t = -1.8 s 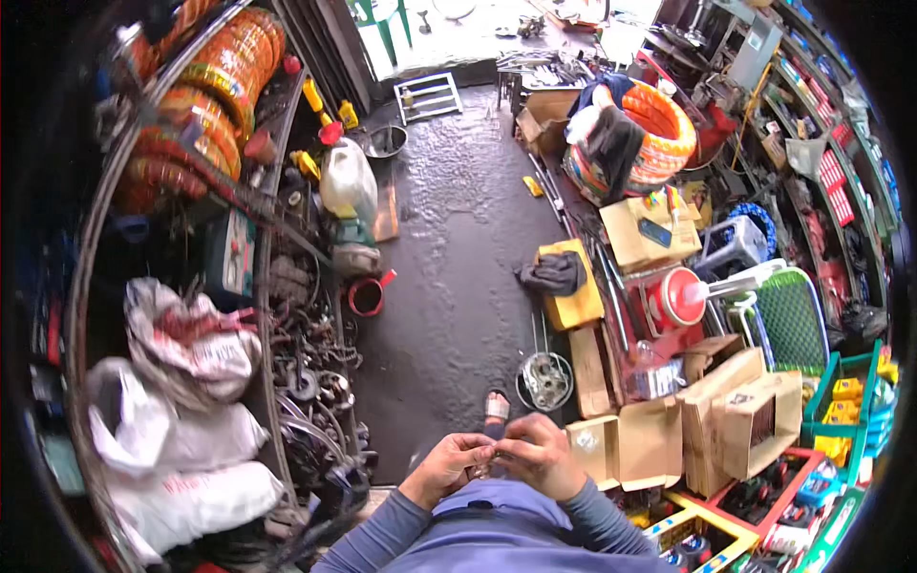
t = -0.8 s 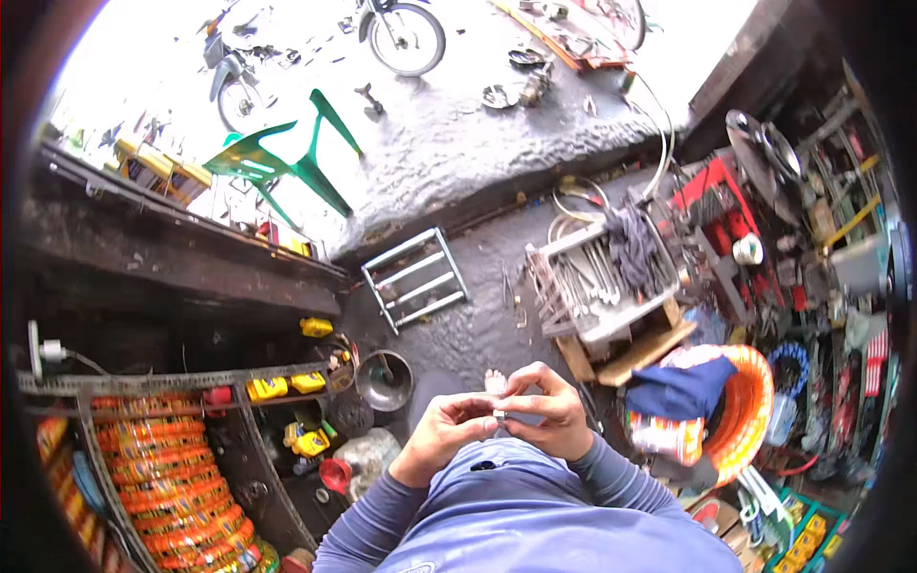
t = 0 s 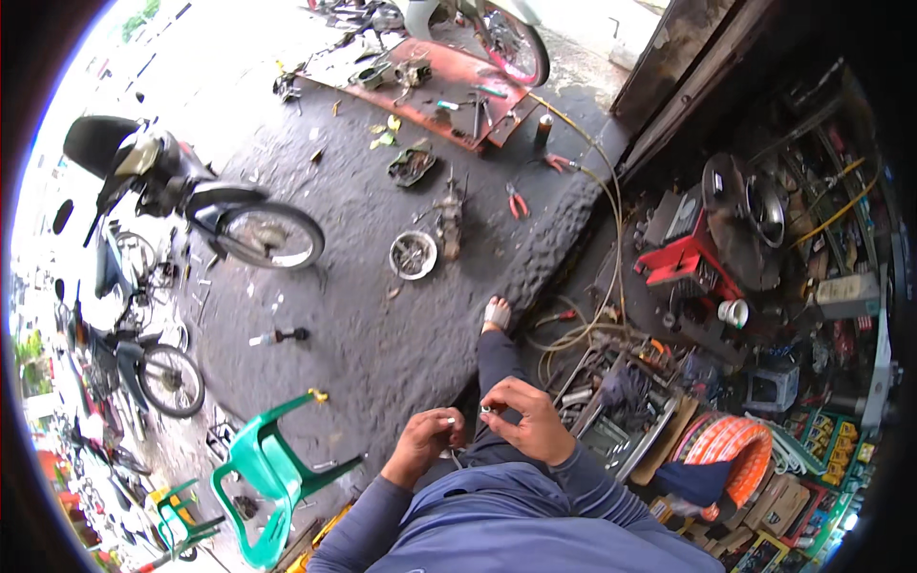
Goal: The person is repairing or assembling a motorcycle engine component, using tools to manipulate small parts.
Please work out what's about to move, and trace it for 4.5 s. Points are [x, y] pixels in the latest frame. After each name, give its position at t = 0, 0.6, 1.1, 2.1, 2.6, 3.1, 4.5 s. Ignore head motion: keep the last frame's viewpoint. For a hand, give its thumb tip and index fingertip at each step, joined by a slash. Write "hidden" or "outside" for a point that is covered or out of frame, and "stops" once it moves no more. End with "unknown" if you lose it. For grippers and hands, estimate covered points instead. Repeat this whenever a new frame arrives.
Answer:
small silver nut: [486, 410] hidden hidden [454, 167] hidden hidden [454, 166]
left hand: [447, 420]/[459, 426] [482, 223]/[485, 234] [550, 216]/[549, 224] [454, 216]/[440, 214] stops
right hand: [487, 418]/[486, 405] [570, 210]/[584, 219] [542, 145]/[539, 150] [456, 167]/[453, 168] [449, 166]/[460, 167] [447, 166]/[462, 164] [461, 165]/[453, 167]

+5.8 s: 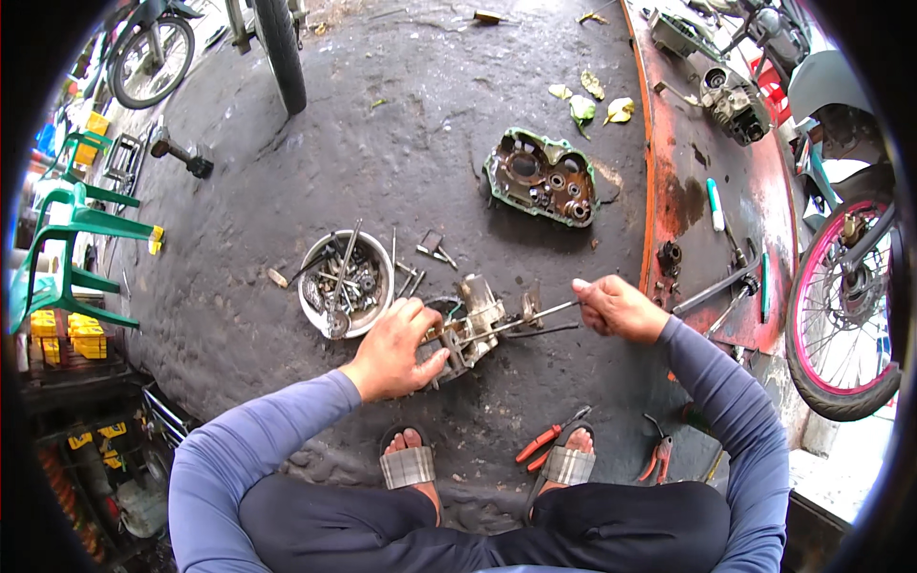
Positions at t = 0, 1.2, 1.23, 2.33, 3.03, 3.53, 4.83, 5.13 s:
engine crankcase with long studs: [461, 332] [466, 329] [466, 328] [465, 333] [451, 342] [451, 342] [463, 320] [465, 308]
left hand: [443, 353]/[436, 324] [441, 351]/[433, 325] [441, 351]/[433, 325] [444, 350]/[436, 324] [430, 307]/[445, 298] [569, 276]/[558, 239] [549, 314]/[554, 301] [551, 314]/[555, 299]
right hand: [577, 281]/[600, 316] [560, 290]/[571, 316] [561, 292]/[574, 316] [566, 287]/[578, 313] [560, 285]/[578, 323] [572, 304]/[571, 285] [581, 294]/[580, 296] [576, 280]/[588, 307]

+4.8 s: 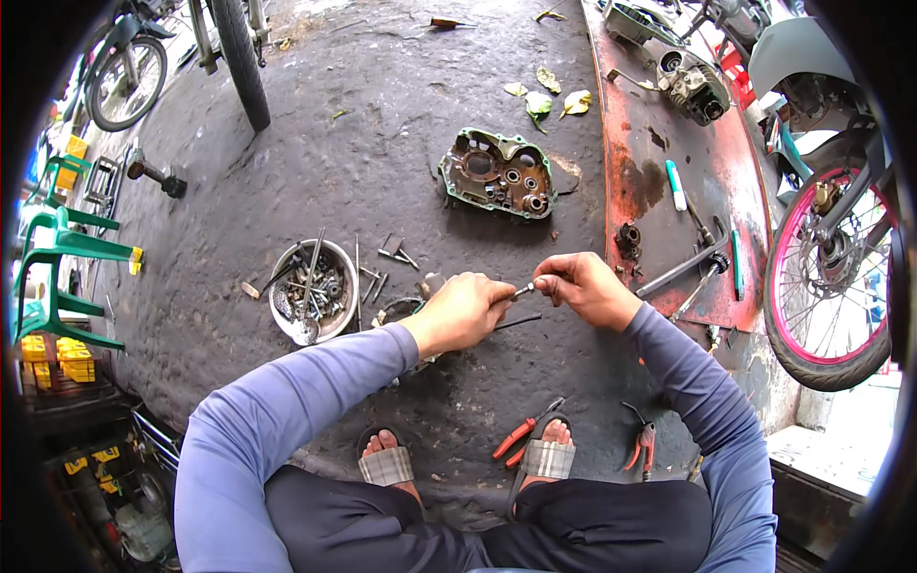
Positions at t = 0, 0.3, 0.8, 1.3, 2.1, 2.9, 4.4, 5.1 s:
engine crankcase with long studs: [421, 318] [422, 305] [424, 305] [430, 300] [430, 301] [419, 342] [429, 321] [401, 339]
dark locking pliers: hidden hidden hidden hidden hidden hidden [502, 330] [492, 374]
left hand: [507, 306]/[511, 293] [508, 306]/[513, 291] [511, 305]/[513, 291] [526, 295]/[521, 290] [519, 297]/[516, 295] [525, 292]/[525, 282] [417, 369]/[415, 322] [516, 405]/[513, 408]
right hand: [536, 284]/[537, 286] [531, 271]/[547, 297] [529, 269]/[546, 300] [529, 271]/[543, 301] [523, 275]/[537, 303] [525, 276]/[533, 293] [511, 351]/[520, 345] [520, 390]/[506, 417]

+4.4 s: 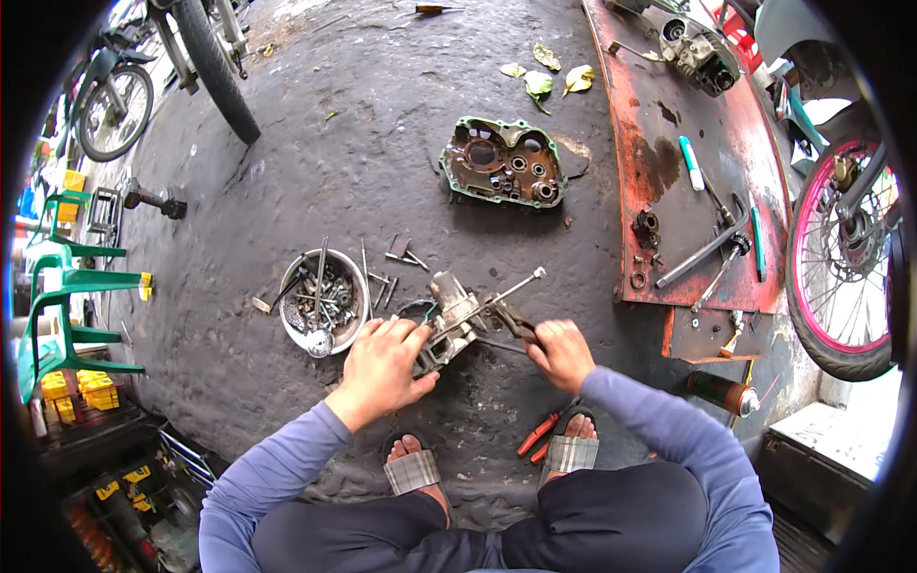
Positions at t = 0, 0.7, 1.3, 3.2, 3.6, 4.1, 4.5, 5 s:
engine crankcase with long studs: [441, 327] [415, 347] stops
dark locking pliers: [519, 327] [507, 377] [505, 368] [592, 383] [588, 357] [581, 374] [588, 387] [596, 410]
left hand: [433, 378]/[427, 331] [536, 410]/[533, 411] [540, 395]/[542, 414] [591, 297]/[584, 293] [590, 279]/[575, 291] [596, 312]/[587, 323] [602, 321]/[597, 332] [617, 319]/[609, 333]
right hand: [529, 348]/[539, 340] [539, 393]/[526, 420] [528, 383]/[514, 422] [621, 402]/[605, 400] [616, 415]/[625, 381] [648, 362]/[650, 343] [613, 395]/[612, 359] [582, 420]/[603, 384]

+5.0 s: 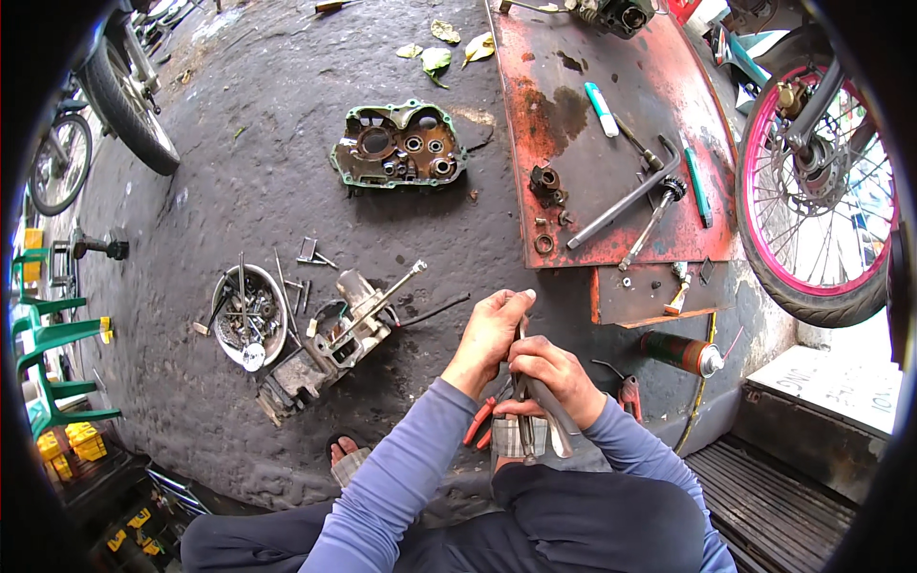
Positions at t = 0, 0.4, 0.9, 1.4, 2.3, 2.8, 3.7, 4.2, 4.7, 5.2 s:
engine crankcase with long studs: [327, 348] [327, 348] [327, 348] [327, 348] [313, 356] [309, 365] [295, 367] [308, 367] [335, 338] [335, 338]
dark locking pliers: [530, 390] [524, 387] [525, 401] [558, 318] [642, 102] stops
left hand: [533, 291]/[526, 307] [543, 296]/[535, 313] [556, 297]/[547, 309] [591, 238]/[585, 225] [428, 283]/[421, 268] [425, 306]/[412, 282] [399, 318]/[383, 280] [436, 277]/[431, 272] [394, 295]/[397, 278] [407, 239]/[422, 227]
right hand: [504, 406]/[516, 365] [511, 403]/[525, 364] [528, 426]/[530, 364] [540, 364]/[543, 349] [445, 279]/[439, 256] [437, 271]/[444, 269] [414, 263]/[430, 267] [428, 254]/[441, 271] [679, 383]/[649, 388] outside

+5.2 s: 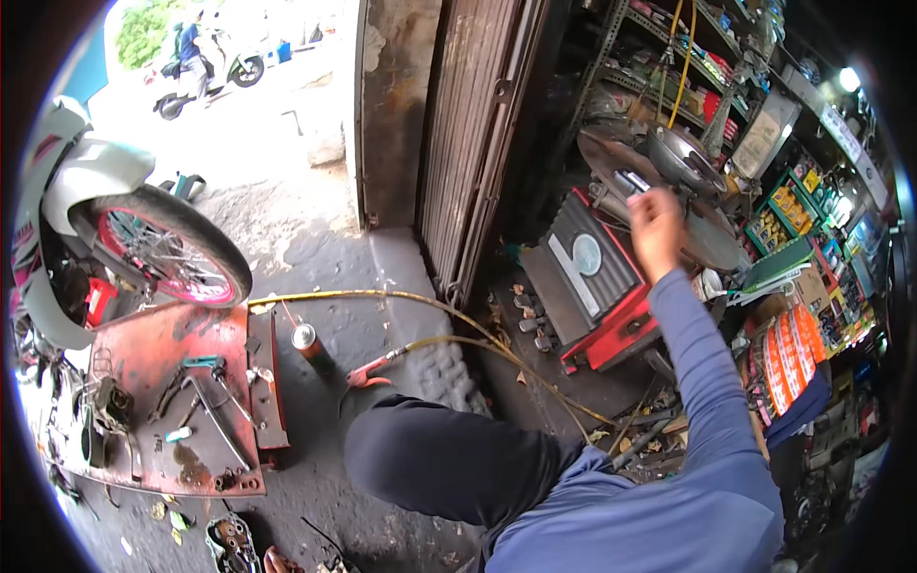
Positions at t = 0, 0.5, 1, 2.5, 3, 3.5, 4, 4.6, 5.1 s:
round metal basin of tools: [686, 160] [663, 144] [594, 85] [362, 318] [362, 310] stops
left hand: [276, 554]/[272, 544] outside [255, 560]/[235, 556] [415, 563]/[405, 562] outside [334, 534]/[320, 528] [339, 526]/[327, 520] [368, 521]/[356, 512] [406, 496]/[394, 486]
right hand: [634, 196]/[643, 205] [670, 166]/[676, 153] [652, 146]/[658, 127] [381, 323]/[366, 306] [370, 297]/[366, 291] [375, 308]/[360, 289] [369, 298]/[366, 288] [371, 307]/[364, 286] [372, 286]/[372, 280]

